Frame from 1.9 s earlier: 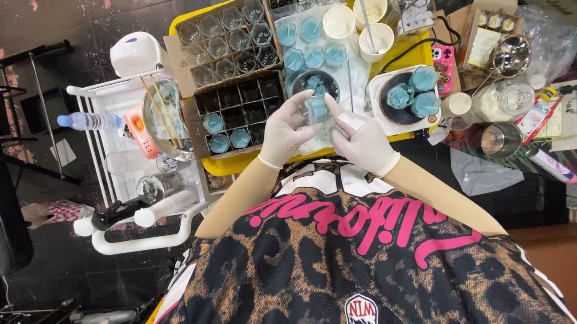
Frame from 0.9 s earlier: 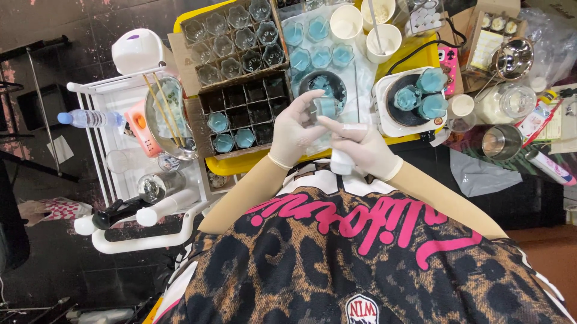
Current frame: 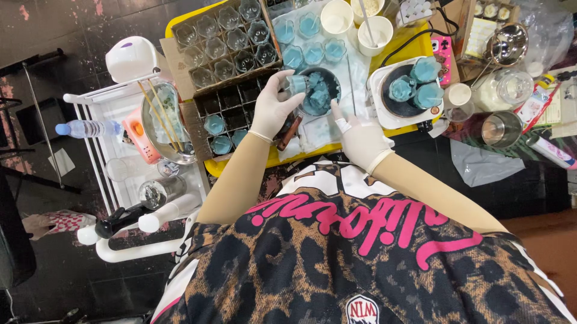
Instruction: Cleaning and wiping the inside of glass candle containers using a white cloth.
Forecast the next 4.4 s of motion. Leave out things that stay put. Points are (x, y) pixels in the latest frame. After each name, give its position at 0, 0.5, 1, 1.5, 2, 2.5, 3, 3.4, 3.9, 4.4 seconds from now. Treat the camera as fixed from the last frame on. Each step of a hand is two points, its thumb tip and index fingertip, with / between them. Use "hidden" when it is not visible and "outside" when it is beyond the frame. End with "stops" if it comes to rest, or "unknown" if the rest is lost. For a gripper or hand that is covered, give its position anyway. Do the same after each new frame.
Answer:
small glass candle with blue wax: (296, 85) (294, 84) (294, 85) (305, 107) (307, 114) (311, 115) (312, 115) (322, 124) (324, 127) (313, 124)
white wiping cloth: (386, 142) (341, 147) (352, 150) (362, 142) (347, 157) (337, 154) (341, 157) (343, 151) (345, 153) (353, 112)
left hand: (303, 96)/(293, 72) (301, 96)/(292, 72) (299, 97)/(290, 72) (309, 123)/(302, 90) (313, 133)/(303, 92) (317, 133)/(302, 90) (317, 133)/(309, 100) (319, 141)/(327, 122) (330, 145)/(319, 110) (322, 139)/(310, 111)
right hand: (348, 136)/(335, 100) (338, 132)/(326, 104) (351, 132)/(335, 119) (369, 119)/(350, 109) (343, 140)/(334, 98) (333, 146)/(325, 98) (341, 146)/(324, 121) (337, 128)/(324, 110) (339, 134)/(324, 110) (362, 110)/(356, 78)

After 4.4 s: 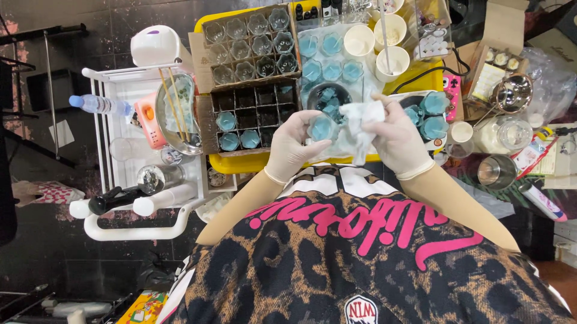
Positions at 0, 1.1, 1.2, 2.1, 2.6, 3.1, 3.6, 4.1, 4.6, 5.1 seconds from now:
small glass candle with blue wax: (322, 129) (319, 117) (321, 119) (345, 125) (343, 129) (346, 131) (349, 130) (323, 121) (317, 120) (323, 120)
white wiping cloth: (362, 124) (352, 122) (351, 126) (357, 132) (352, 113) (336, 148) (365, 119) (349, 122) (356, 155) (356, 156)
left hand: (328, 145)/(321, 117) (328, 132)/(315, 108) (331, 133)/(316, 110) (334, 139)/(337, 114) (335, 140)/(337, 113) (338, 145)/(339, 117) (343, 146)/(340, 118) (334, 137)/(323, 104) (323, 130)/(315, 100) (325, 133)/(328, 105)
right hand: (370, 123)/(368, 94) (390, 119)/(364, 90) (397, 121)/(350, 93) (331, 139)/(350, 108) (365, 107)/(355, 103) (384, 130)/(342, 108) (379, 130)/(348, 116) (361, 105)/(343, 101) (352, 125)/(328, 120) (349, 131)/(333, 125)

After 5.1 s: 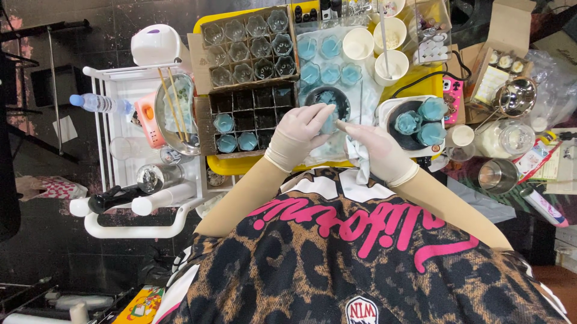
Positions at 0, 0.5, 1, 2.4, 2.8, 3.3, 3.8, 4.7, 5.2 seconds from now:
small glass candle with blue wax: (326, 121) (329, 117) (302, 99) (319, 118) (325, 128) (338, 103) (358, 70) (398, 85) (398, 85)
white wiping cloth: (359, 158) (351, 157) (342, 153) (337, 128) (331, 146) (376, 156) (416, 154) (354, 145) (316, 157)
left hand: (328, 135)/(331, 106) (330, 133)/(327, 100) (309, 100)/(303, 88) (309, 126)/(319, 106) (331, 145)/(322, 113) (345, 117)/(339, 88) (362, 98)/(357, 84) (343, 142)/(349, 125) (315, 150)/(311, 152)
right hand: (352, 133)/(335, 126) (347, 135)/(341, 114) (338, 147)/(344, 109) (363, 105)/(334, 97) (348, 131)/(327, 124) (381, 152)/(373, 146) (432, 144)/(418, 135) (361, 136)/(358, 130) (327, 138)/(321, 138)

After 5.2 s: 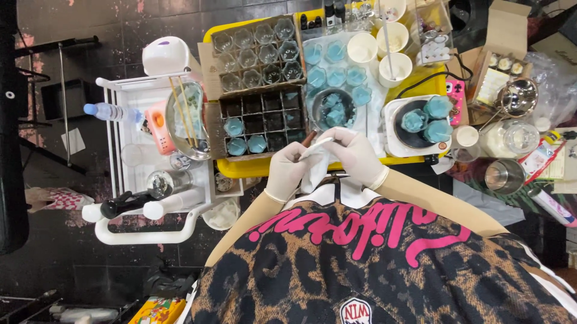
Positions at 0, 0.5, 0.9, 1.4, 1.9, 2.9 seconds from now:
white wiping cloth: (316, 163) (327, 153) (299, 131) (293, 144) (306, 150) (307, 124)
thin metal rod: (366, 121) (366, 121) (366, 121) (419, 119) (576, 70) (547, 97)
left hand: (314, 156)/(310, 158) (320, 155)/(319, 151) (298, 124)/(296, 119) (289, 137)/(289, 130) (301, 144)/(305, 137) (308, 121)/(308, 112)
right hand: (325, 145)/(319, 145) (342, 149)/(345, 151) (398, 144)/(400, 134) (398, 154)/(398, 155) (474, 165)/(461, 150) (475, 116)/(474, 102)

